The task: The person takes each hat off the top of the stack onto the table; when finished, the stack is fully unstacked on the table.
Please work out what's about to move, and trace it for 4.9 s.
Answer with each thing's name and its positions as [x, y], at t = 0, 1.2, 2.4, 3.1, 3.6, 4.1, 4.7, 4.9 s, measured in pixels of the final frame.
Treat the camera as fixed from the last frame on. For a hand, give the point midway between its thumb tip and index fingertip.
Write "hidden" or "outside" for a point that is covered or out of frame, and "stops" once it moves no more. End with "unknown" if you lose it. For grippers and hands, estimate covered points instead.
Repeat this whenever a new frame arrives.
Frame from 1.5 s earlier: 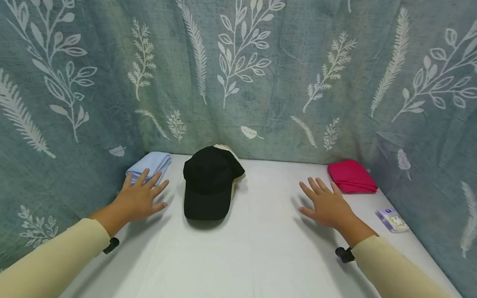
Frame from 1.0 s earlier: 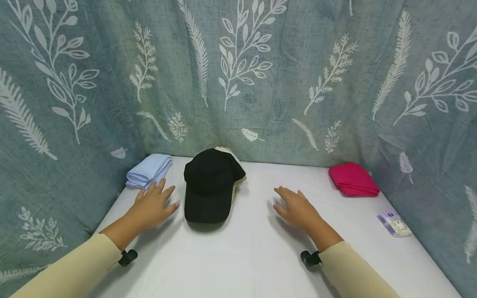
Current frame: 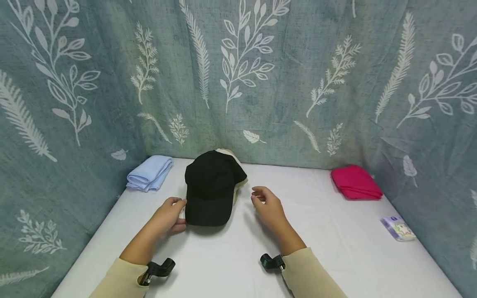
plain black baseball cap: [211, 186] [210, 187] [211, 188] [218, 191] [228, 196] [240, 198] [260, 197] [265, 197]
left hand: [192, 199] [193, 204] [196, 207] [203, 208] [212, 213] [224, 213] [243, 212] [248, 211]
right hand: [257, 190] [243, 184] [242, 186] [249, 185] [260, 189] [271, 190] [290, 191] [297, 192]

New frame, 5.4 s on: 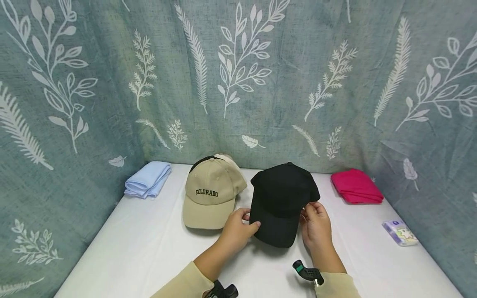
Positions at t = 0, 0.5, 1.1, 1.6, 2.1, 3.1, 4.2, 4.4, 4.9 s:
plain black baseball cap: [280, 202] [282, 204] [275, 201] [272, 197] [269, 195] stops
left hand: [261, 214] [265, 217] [261, 215] [261, 212] [261, 205] [260, 209] [250, 221] [245, 222] [231, 222]
right hand: [309, 200] [310, 201] [302, 198] [297, 192] [292, 192] [291, 194] [288, 192] [280, 192] [265, 192]

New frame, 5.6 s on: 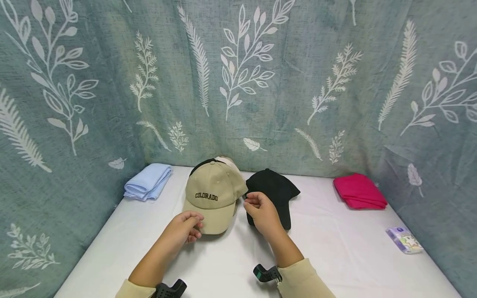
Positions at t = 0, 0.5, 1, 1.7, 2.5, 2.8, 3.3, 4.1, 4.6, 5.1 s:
khaki Colorado baseball cap: [210, 197] [210, 197] [210, 197] [208, 202] [210, 202] [213, 200] [216, 200] [232, 200] [243, 200] [257, 197]
left hand: [209, 216] [192, 214] [191, 212] [191, 214] [193, 213] [195, 213] [199, 212] [214, 213] [225, 214] [237, 212]
right hand: [250, 197] [246, 195] [246, 194] [244, 195] [245, 195] [247, 194] [251, 192] [265, 194] [276, 194] [290, 193]

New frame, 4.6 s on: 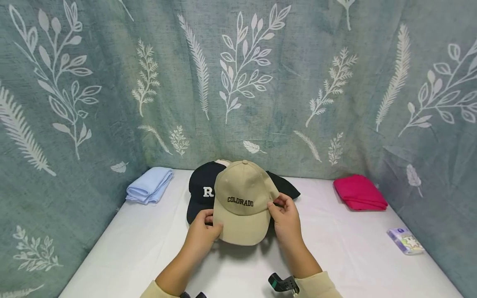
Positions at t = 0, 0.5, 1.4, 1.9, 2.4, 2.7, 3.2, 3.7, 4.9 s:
khaki Colorado baseball cap: [243, 201] [257, 199] [281, 201] [297, 205] [313, 205] [320, 208] [328, 210] [325, 213] [320, 210]
left hand: [225, 215] [238, 213] [260, 212] [272, 213] [285, 213] [294, 216] [310, 222] [309, 231] [311, 231]
right hand: [276, 195] [289, 194] [314, 198] [329, 202] [342, 203] [350, 204] [361, 210] [357, 211] [344, 214]

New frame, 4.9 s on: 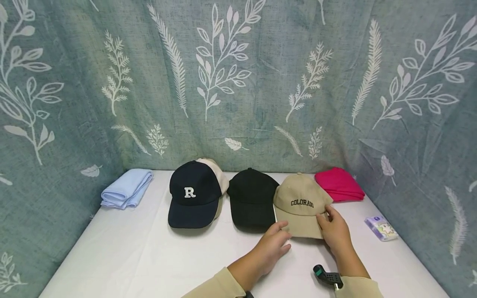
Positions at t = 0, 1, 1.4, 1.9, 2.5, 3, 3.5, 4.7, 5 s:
left hand: [294, 225] [293, 227] [290, 224] [292, 238] [255, 233] [230, 226] [202, 216] [170, 212] [173, 210]
right hand: [325, 207] [323, 208] [325, 206] [321, 201] [300, 202] [279, 207] [264, 206] [229, 198] [226, 198]

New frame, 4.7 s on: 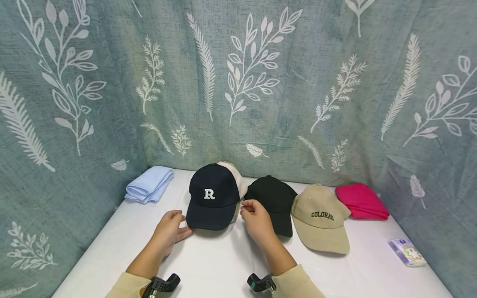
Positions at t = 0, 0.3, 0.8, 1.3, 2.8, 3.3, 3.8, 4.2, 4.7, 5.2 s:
navy cap with white R: [212, 196] [212, 196] [213, 195] [212, 195] [217, 198] [225, 201] [233, 208] [243, 215] [262, 224] [275, 234]
left hand: [189, 212] [191, 210] [194, 209] [194, 210] [198, 206] [205, 209] [212, 212] [223, 218] [239, 229] [253, 240]
right hand: [248, 204] [244, 203] [239, 202] [239, 203] [247, 195] [255, 200] [265, 205] [275, 210] [290, 218] [306, 224]

